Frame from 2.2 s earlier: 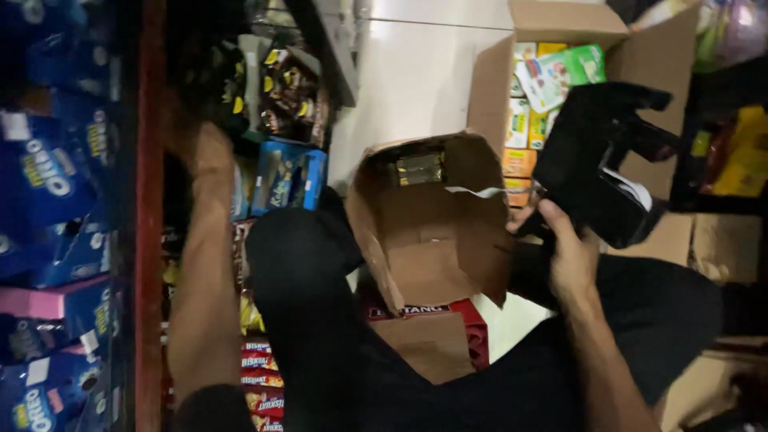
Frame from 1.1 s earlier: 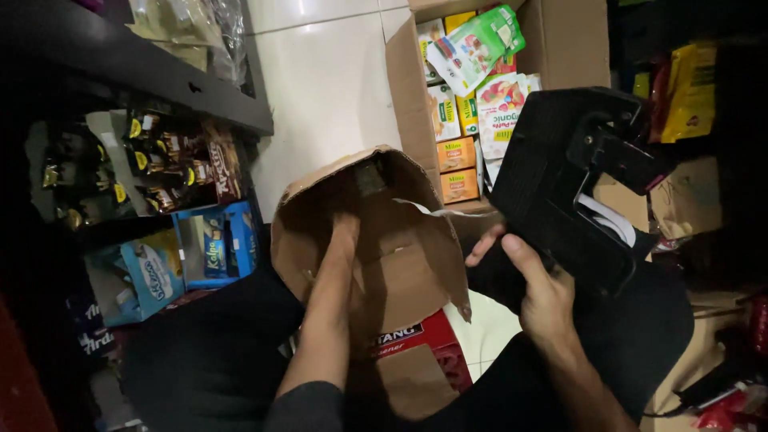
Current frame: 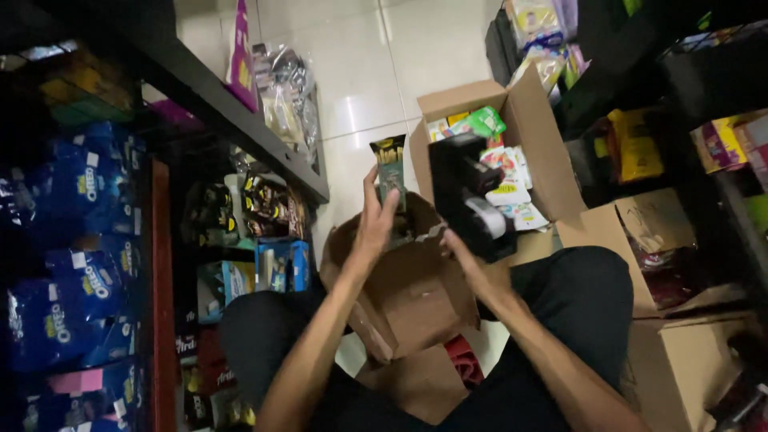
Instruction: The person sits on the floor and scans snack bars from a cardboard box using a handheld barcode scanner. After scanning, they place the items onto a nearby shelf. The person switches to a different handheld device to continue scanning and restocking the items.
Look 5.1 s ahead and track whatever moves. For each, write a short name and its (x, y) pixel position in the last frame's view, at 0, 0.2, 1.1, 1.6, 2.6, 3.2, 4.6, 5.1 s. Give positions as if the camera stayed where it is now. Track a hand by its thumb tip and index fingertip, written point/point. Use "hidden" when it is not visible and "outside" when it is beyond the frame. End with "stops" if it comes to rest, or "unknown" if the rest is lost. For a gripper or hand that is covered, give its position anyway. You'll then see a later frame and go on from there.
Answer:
black handheld price label gun: (468, 196) (451, 206) (439, 204) (456, 196) (454, 190) (457, 188) (481, 177) (495, 179)
green and black snack bars: (391, 174) (398, 174) (377, 158) (211, 197) (204, 214) (212, 212) hidden hidden
left hand: (395, 188)/(379, 164) (409, 181)/(388, 161) (370, 168)/(365, 143) (220, 215)/(194, 184) (206, 226)/(181, 216) (209, 229)/(198, 223) (266, 329)/(224, 300) (389, 258)/(388, 249)
right hand: (439, 231)/(445, 239) (427, 239)/(446, 231) (420, 250)/(441, 234) (439, 235)/(431, 255) (437, 229)/(431, 242) (441, 228)/(433, 240) (437, 222)/(449, 221) (456, 220)/(481, 224)

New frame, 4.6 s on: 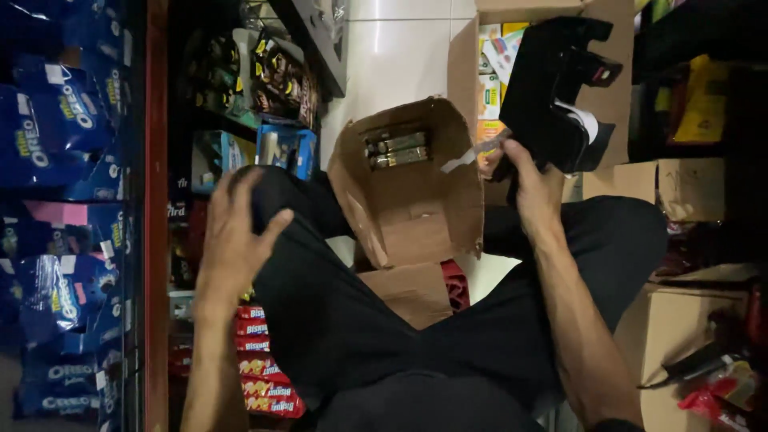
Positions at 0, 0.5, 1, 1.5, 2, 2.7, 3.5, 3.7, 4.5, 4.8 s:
black handheld price label gun: (556, 96) (566, 106) (578, 118) (571, 108) (541, 113) (511, 124) (541, 113) (545, 109) (530, 106) (536, 104)
green and black snack bars: (401, 157) (401, 157) (411, 163) (419, 169) (446, 66) (489, 49) (374, 16) (300, 12) (203, 61) (207, 60)
left hand: (289, 205)/(250, 168) (407, 186)/(408, 177) (408, 197)/(405, 200) (412, 198)/(404, 195) (430, 87)/(440, 79) (456, 101)/(468, 69) (356, 37)/(360, 31) (314, 51)/(295, 25) (227, 89)/(201, 64) (229, 79)/(215, 76)
right hand: (492, 136)/(500, 142) (510, 142)/(529, 157) (525, 159)/(514, 156) (517, 132)/(505, 155) (503, 146)/(489, 153) (458, 149)/(476, 157) (498, 151)/(479, 166) (476, 137)/(486, 155) (496, 150)/(489, 133) (500, 147)/(490, 149)

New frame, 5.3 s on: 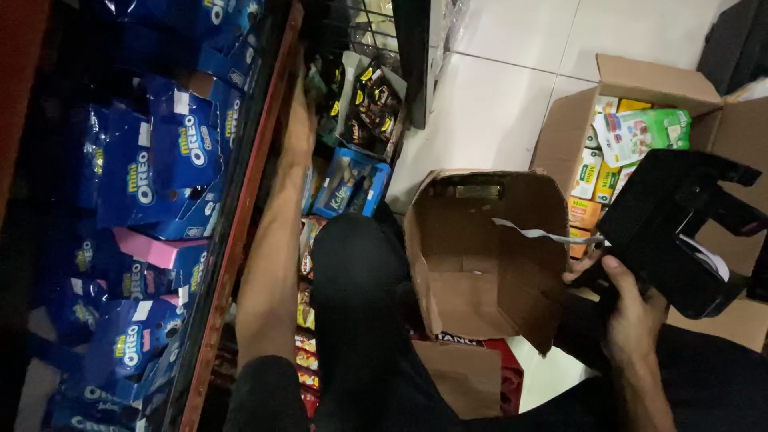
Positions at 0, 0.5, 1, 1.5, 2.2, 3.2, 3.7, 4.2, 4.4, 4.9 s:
black handheld price label gun: (672, 228) (678, 230) (680, 232) (706, 216) (718, 245) (660, 210) (648, 223) (627, 214) (634, 209) (678, 220)
green and black snack bars: (472, 192) (472, 192) (472, 192) (472, 192) hidden (565, 131) (608, 160) (607, 142) (597, 114) (371, 71)
left hand: (319, 95)/(302, 57) (300, 103)/(297, 85) (302, 104)/(300, 84) (407, 81)/(410, 63) (450, 229)/(447, 223) (555, 132)/(564, 121) (579, 168)/(596, 139) (574, 163)/(594, 130) (568, 130)/(582, 97) (374, 92)/(366, 52)
right hand: (613, 260)/(592, 251) (617, 262)/(595, 258) (617, 264)/(598, 258) (637, 251)/(610, 245) (643, 264)/(620, 264) (605, 219)/(582, 241) (577, 232)/(578, 236) (570, 231)/(572, 238) (581, 239)/(564, 265) (592, 226)/(572, 239)

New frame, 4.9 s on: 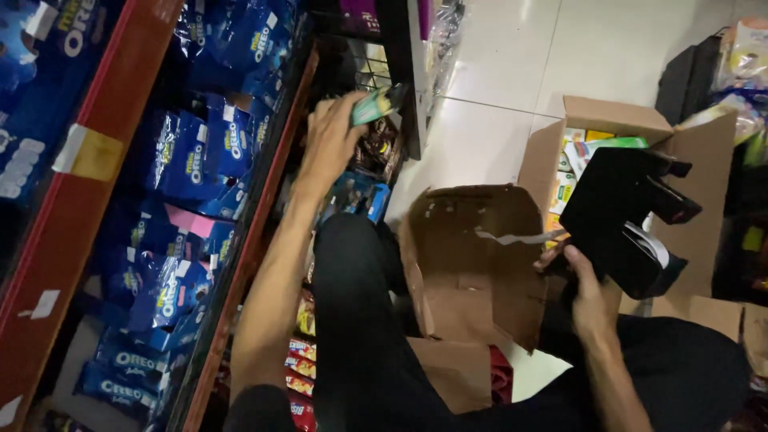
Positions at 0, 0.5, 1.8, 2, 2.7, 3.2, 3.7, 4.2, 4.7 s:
black handheld price label gun: (620, 218) (618, 215) (632, 215) (634, 217) (627, 213) (631, 205) (644, 205) (640, 203) (636, 206)
green and black snack bars: (373, 107) (329, 97) hidden hidden hidden hidden hidden hidden hidden
blue Kalpa wafer packs: (356, 199) (356, 199) (356, 199) (356, 199) (356, 199) (356, 199) (356, 199) (356, 199) (373, 184)
left hand: (375, 124)/(369, 92) (330, 109)/(323, 84) (297, 90)/(308, 74) (329, 104)/(319, 83) (323, 101)/(321, 80) (345, 229)/(347, 213) (391, 268)/(397, 230) (371, 205)/(373, 199) (365, 191)/(354, 184)
right hand: (553, 225)/(541, 240) (573, 245)/(553, 245) (583, 245)/(568, 241) (587, 246)/(569, 246) (583, 246)/(574, 240) (594, 237)/(584, 230) (602, 235)/(586, 230) (599, 231)/(580, 231) (598, 235)/(592, 233)

